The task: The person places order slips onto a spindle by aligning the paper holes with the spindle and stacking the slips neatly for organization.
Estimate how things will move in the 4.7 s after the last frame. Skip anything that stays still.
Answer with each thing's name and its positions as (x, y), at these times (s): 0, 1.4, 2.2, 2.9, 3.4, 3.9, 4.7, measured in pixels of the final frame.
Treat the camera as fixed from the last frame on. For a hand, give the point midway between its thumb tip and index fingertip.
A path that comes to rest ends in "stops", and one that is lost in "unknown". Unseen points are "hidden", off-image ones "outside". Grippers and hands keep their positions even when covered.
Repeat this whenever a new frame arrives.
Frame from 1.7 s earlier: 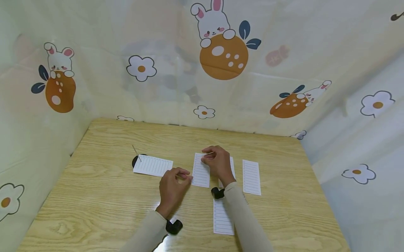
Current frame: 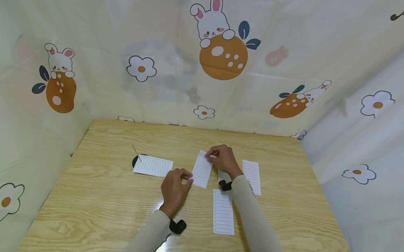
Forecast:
white lined order slip: (202, 169) (191, 162) (178, 156) (164, 152) (155, 151) (149, 147) (147, 149)
left hand: (199, 176) (189, 166) (169, 154) (154, 146) (144, 143) (138, 139) (138, 141)
right hand: (213, 157) (211, 155) (198, 155) (186, 153) (177, 151) (171, 149) (168, 151)

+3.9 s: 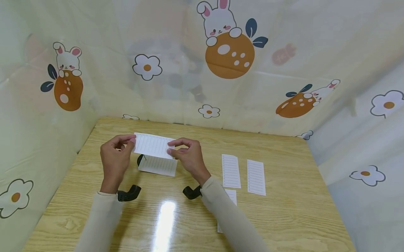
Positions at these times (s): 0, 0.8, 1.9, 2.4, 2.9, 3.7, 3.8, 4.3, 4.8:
white lined order slip: (154, 146) (152, 148) (156, 154) (158, 158) (159, 161) (159, 164) stops
left hand: (144, 138) (143, 139) (148, 147) (150, 150) (152, 154) stops
right hand: (176, 148) (173, 150) (176, 156) (178, 159) (178, 162) stops

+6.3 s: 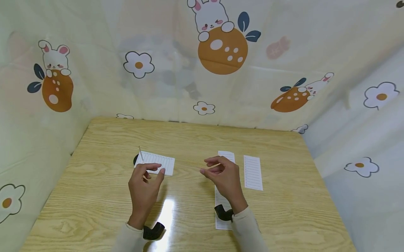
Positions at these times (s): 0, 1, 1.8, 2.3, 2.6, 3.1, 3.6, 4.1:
white lined order slip: (222, 204) (222, 204) (222, 204) (223, 207) (221, 208) (217, 211) (215, 207) (208, 203)
left hand: (171, 167) (205, 195) (220, 211) (221, 213) (220, 213) (220, 213) (219, 210) (217, 206)
right hand: (209, 165) (227, 179) (230, 184) (230, 185) (229, 187) (230, 189) (233, 185) (232, 183)

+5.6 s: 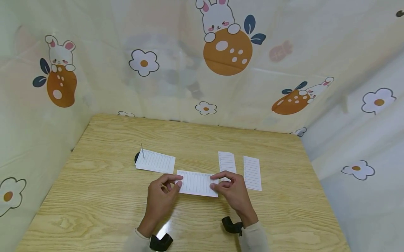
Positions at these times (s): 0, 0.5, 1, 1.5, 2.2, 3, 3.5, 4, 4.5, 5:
white lined order slip: (197, 183) (188, 173) (177, 162) (167, 153) (157, 147) (156, 147) (157, 150) (157, 152) (158, 155) (157, 158)
left hand: (190, 179) (179, 167) (169, 158) (158, 149) (148, 141) (148, 142) (149, 145) (149, 147) (150, 150) (150, 153)
right hand: (217, 180) (208, 170) (198, 160) (189, 152) (178, 145) (177, 148) (177, 150) (177, 151) (177, 154) (176, 157)

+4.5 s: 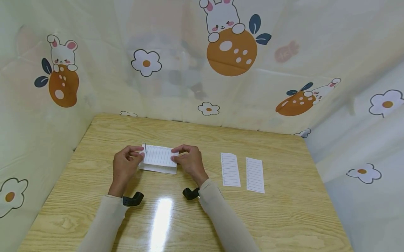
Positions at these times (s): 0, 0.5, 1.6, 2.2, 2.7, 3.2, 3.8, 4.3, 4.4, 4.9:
left hand: (152, 150) (152, 154) (153, 157) (153, 157) (152, 157) (170, 161) (191, 165) (202, 168) (205, 169) (218, 173)
right hand: (179, 154) (178, 157) (179, 159) (181, 160) (183, 158) (189, 155) (203, 151) (215, 149) (218, 150) (228, 150)

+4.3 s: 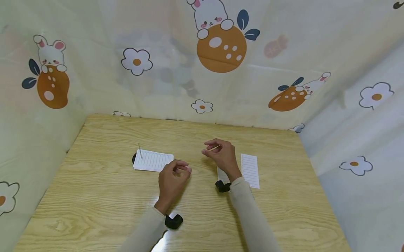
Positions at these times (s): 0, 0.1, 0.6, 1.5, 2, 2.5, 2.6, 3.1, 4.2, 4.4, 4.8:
white lined order slip: (222, 175) (222, 175) (222, 175) (222, 175) (222, 175) (227, 165) (228, 166) (229, 168) (216, 162) (211, 160) (205, 159)
left hand: (196, 166) (200, 167) (213, 170) (226, 173) (226, 174) (226, 175) (225, 175) (224, 175) (217, 168) (212, 165) (202, 159)
right hand: (210, 147) (212, 147) (222, 147) (230, 149) (231, 151) (231, 155) (231, 155) (236, 154) (234, 151) (232, 152) (227, 154)

